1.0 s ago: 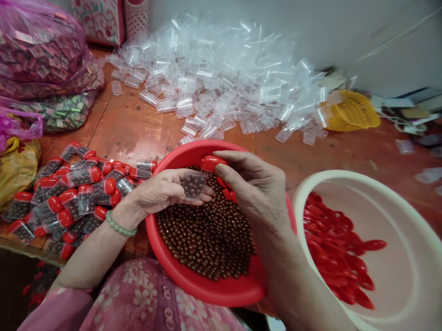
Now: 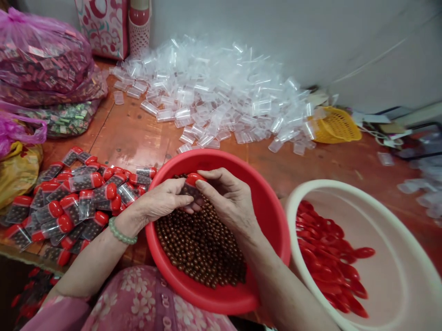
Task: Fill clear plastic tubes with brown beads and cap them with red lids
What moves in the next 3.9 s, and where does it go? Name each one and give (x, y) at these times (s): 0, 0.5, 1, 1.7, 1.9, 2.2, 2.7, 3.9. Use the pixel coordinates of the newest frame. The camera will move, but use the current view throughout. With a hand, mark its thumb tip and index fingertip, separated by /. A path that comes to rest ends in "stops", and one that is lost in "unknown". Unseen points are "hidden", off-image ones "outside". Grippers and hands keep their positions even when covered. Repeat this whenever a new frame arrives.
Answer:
clear plastic tube: (191, 190) (187, 192) (185, 192) (186, 195) (186, 194) (187, 194) (170, 209) hidden
red plastic lid: (195, 178) (190, 179) (187, 179) (187, 185) (188, 184) (188, 183) (168, 197) hidden
left hand: (200, 202)/(203, 197) (204, 196)/(201, 193) (200, 196)/(198, 192) (195, 202)/(199, 198) (196, 201)/(201, 196) (199, 201)/(197, 196) (182, 200)/(185, 193) (158, 177)/(157, 166)
right hand: (198, 182)/(197, 178) (176, 205)/(188, 173) (179, 201)/(185, 173) (181, 204)/(180, 177) (179, 204)/(181, 175) (177, 203)/(180, 176) (167, 226)/(165, 185) (258, 164)/(253, 146)

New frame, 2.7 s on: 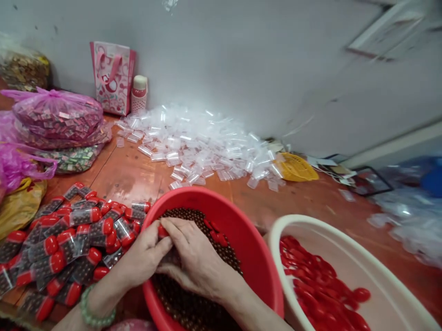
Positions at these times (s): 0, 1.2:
red plastic basin of brown beads: (213, 271) (212, 259)
left hand: (175, 234)/(178, 228) (154, 212)/(154, 201)
right hand: (162, 261)/(160, 219) (237, 202)/(232, 187)

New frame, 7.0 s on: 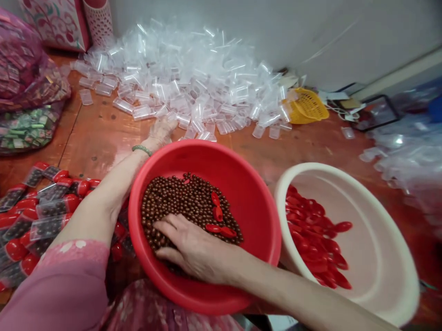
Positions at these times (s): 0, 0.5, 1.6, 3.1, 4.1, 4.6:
clear plastic tube: hidden hidden (211, 184) (178, 199) hidden hidden
clear plastic tube: hidden hidden (265, 177) (211, 201) (228, 215) (212, 205)
right hand: (158, 248)/(154, 232) (152, 194)/(156, 192) (226, 187)/(220, 164) (203, 201)/(194, 199) (202, 219)/(196, 206) (203, 204)/(195, 200)

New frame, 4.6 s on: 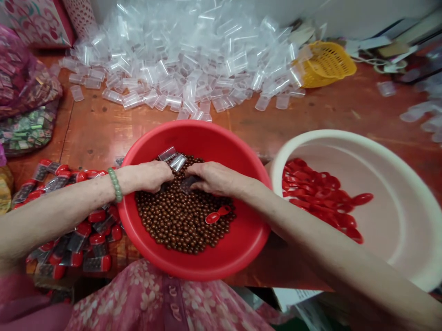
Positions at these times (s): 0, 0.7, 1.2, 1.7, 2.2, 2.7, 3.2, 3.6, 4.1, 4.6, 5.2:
red plastic lid: (215, 173) (215, 173) (215, 173) (215, 173) (215, 173) (216, 181) (204, 173) (212, 151) (176, 151) (200, 146) (169, 151)
clear plastic tube: hidden hidden (182, 208) (167, 179) (170, 175) (178, 160) (180, 168) (178, 159) (172, 165) (169, 156) (166, 163)
clear plastic tube: (189, 183) hidden hidden (180, 202) stops
left hand: (158, 185)/(165, 187) (166, 217)/(170, 224) (177, 226)/(195, 215) (170, 201)/(178, 186) (179, 194)/(180, 179) (189, 185)/(195, 162) (192, 188)/(202, 165) (186, 168)/(195, 153) (187, 177)/(192, 166) (179, 167)/(186, 154) (180, 172)/(184, 164)
right hand: (194, 185)/(187, 183) (189, 194)/(190, 197) (188, 211)/(177, 211) (182, 211)/(172, 204) (184, 210)/(175, 206) (215, 184)/(205, 185) (206, 177)/(204, 176) (213, 157)/(206, 149) (182, 155)/(173, 150) (205, 154)/(199, 149) (177, 155)/(175, 155)

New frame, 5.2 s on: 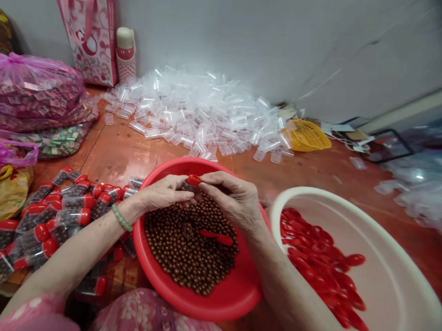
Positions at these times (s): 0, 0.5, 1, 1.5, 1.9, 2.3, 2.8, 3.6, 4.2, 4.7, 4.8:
red plastic lid: (195, 180) (190, 178) (183, 184) (189, 181) (186, 181) (186, 184) hidden hidden hidden hidden hidden
red plastic lid: (218, 237) (218, 237) (218, 237) (218, 237) (218, 237) (218, 237) (218, 237) (209, 234) (223, 214) (217, 208) (218, 208)
clear plastic tube: (188, 189) (186, 189) (176, 193) (181, 191) (178, 193) (182, 196) hidden hidden hidden hidden hidden
clear plastic tube: (189, 231) (189, 231) (189, 231) (189, 231) hidden hidden hidden hidden (200, 220) (197, 215) (195, 218)
left hand: (201, 199)/(202, 193) (203, 197)/(199, 195) (186, 172)/(188, 194) (190, 165)/(194, 193) (186, 162)/(197, 192) (188, 167)/(194, 191) unknown
right hand: (200, 185)/(198, 184) (196, 182)/(195, 184) (186, 191)/(182, 190) (198, 180)/(203, 174) (165, 203)/(182, 166) (172, 198)/(182, 173) (181, 207)/(183, 177) (222, 239)/(220, 241) (220, 221)/(219, 215) (210, 214)/(210, 211) (210, 213)/(210, 210)

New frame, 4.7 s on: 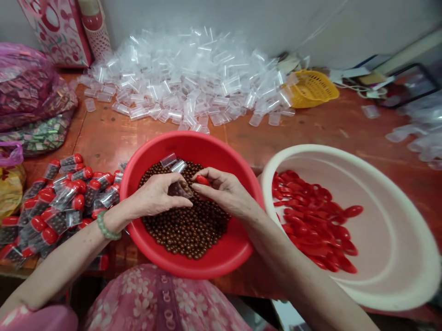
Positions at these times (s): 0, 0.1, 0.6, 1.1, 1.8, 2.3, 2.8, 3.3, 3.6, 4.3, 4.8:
red plastic lid: (202, 180) (203, 180) (194, 173) (200, 168) (183, 176) (165, 183) (171, 162) (157, 157) (151, 160) (150, 168) (157, 166)
clear plastic tube: (181, 189) (179, 193) (171, 179) (171, 184) (166, 182) (154, 174) (156, 176) stops
left hand: (191, 204)/(183, 196) (191, 204)/(182, 196) (185, 193)/(183, 185) (184, 195)/(186, 187) (181, 193)/(181, 185) (169, 180)/(171, 174) (168, 190)/(171, 183) (151, 185)/(172, 173) (157, 189)/(173, 178) (165, 186)/(171, 181) (167, 186)/(171, 182)
right hand: (192, 186)/(194, 183) (191, 186)/(194, 183) (186, 176)/(186, 177) (194, 163)/(198, 150) (205, 163)/(201, 158) (175, 188)/(165, 171) (180, 164)/(184, 154) (168, 159)/(168, 148) (160, 161)/(159, 154) (161, 170)/(156, 164) (167, 169)/(163, 163)

